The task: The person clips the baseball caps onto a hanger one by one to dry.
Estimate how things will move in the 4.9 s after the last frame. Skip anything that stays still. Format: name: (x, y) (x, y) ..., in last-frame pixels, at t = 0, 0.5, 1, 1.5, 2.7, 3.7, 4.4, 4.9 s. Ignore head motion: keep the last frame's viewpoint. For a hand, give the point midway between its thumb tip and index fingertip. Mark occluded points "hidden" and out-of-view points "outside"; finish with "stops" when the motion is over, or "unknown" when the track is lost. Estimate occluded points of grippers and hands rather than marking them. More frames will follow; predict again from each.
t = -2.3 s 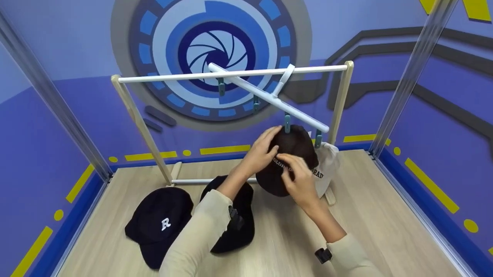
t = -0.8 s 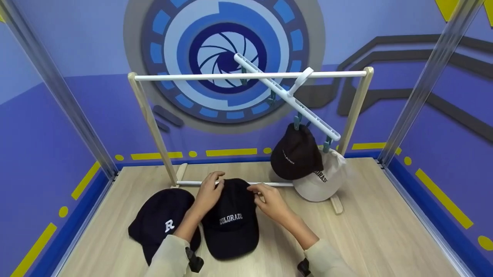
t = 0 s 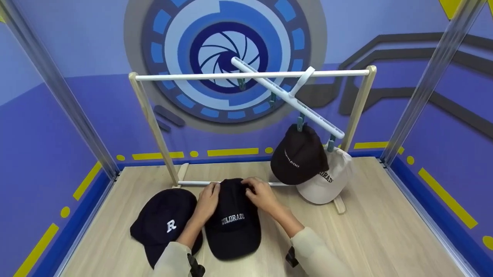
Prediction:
black COLORADO baseball cap: (233, 219) (231, 219) (232, 219) (233, 219) (235, 217) (243, 211) (247, 207) (249, 207)
left hand: (223, 187) (220, 188) (224, 188) (225, 187) (230, 184) (239, 178) (244, 172) (247, 170)
right hand: (247, 188) (239, 180) (236, 183) (236, 186) (239, 183) (247, 176) (250, 169) (253, 168)

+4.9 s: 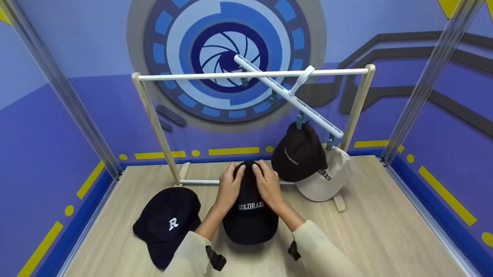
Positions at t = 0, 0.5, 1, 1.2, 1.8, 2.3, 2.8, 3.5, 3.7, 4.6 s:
black COLORADO baseball cap: (250, 204) (252, 201) (253, 203) (253, 202) (255, 199) (255, 197) (256, 196) (259, 192) (260, 190) (262, 179)
left hand: (248, 168) (249, 167) (250, 167) (249, 168) (252, 165) (255, 163) (257, 161) (261, 157) (261, 155) (264, 143)
right hand: (254, 167) (255, 166) (256, 167) (255, 167) (258, 164) (262, 163) (265, 162) (268, 158) (269, 157) (272, 146)

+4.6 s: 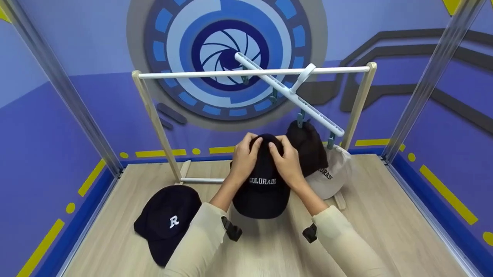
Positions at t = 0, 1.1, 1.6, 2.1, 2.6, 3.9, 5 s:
black COLORADO baseball cap: (262, 178) (265, 165) (269, 161) (272, 159) (272, 162) (276, 167) (276, 163)
pale blue clip hanger: (290, 95) (290, 95) (290, 95) (290, 95) (290, 98) (292, 106) (295, 106)
left hand: (265, 142) (267, 128) (272, 125) (274, 105) (279, 106) (278, 113) (280, 118)
right hand: (272, 145) (275, 131) (280, 128) (286, 129) (285, 132) (291, 140) (291, 135)

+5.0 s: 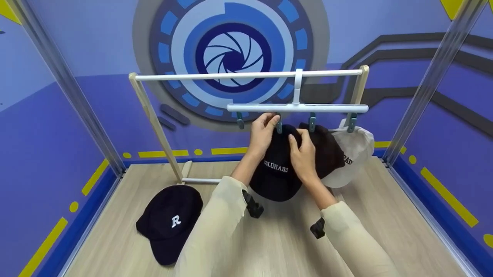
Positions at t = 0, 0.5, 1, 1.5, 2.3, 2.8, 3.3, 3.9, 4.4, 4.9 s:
black COLORADO baseball cap: (277, 163) (275, 164) (273, 161) (270, 154) (266, 142) stops
left hand: (282, 119) (282, 119) (274, 133) (264, 142) (263, 171) (247, 185) (229, 193) (196, 192) (180, 190) (167, 194)
right hand: (293, 136) (293, 139) (292, 140) (293, 145) (282, 169) (269, 178) (252, 186) (230, 194) (219, 201) (208, 205)

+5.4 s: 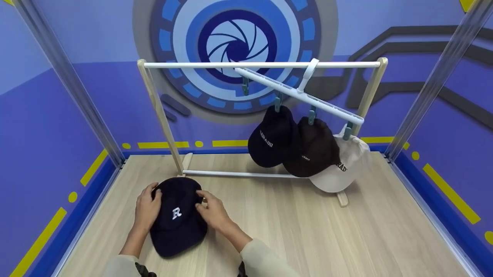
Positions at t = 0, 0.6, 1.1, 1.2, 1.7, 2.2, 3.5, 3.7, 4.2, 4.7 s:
navy baseball cap with white R: (176, 215) (176, 215) (178, 216) (179, 217) (188, 223) (194, 224) (210, 220) (211, 219) (214, 216) (219, 216)
left hand: (161, 187) (166, 187) (170, 186) (171, 186) (184, 187) (191, 188) (206, 183) (207, 181) (210, 178) (213, 179)
right hand: (200, 200) (197, 203) (201, 197) (202, 194) (202, 190) (206, 191) (219, 184) (220, 182) (223, 180) (227, 180)

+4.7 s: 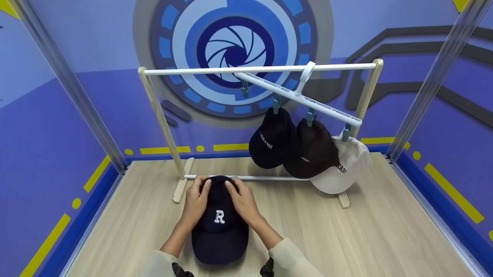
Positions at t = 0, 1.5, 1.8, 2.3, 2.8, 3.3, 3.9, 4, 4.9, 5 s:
navy baseball cap with white R: (220, 219) (230, 212) (232, 210) (239, 204) (238, 204) (238, 196) (244, 181) (243, 178) (244, 161) (245, 159)
left hand: (214, 182) (228, 175) (230, 171) (237, 166) (234, 164) (236, 156) (244, 139) (243, 136) (244, 122) (245, 121)
right hand: (228, 184) (240, 176) (242, 173) (249, 167) (248, 166) (249, 159) (256, 144) (255, 141) (258, 127) (259, 126)

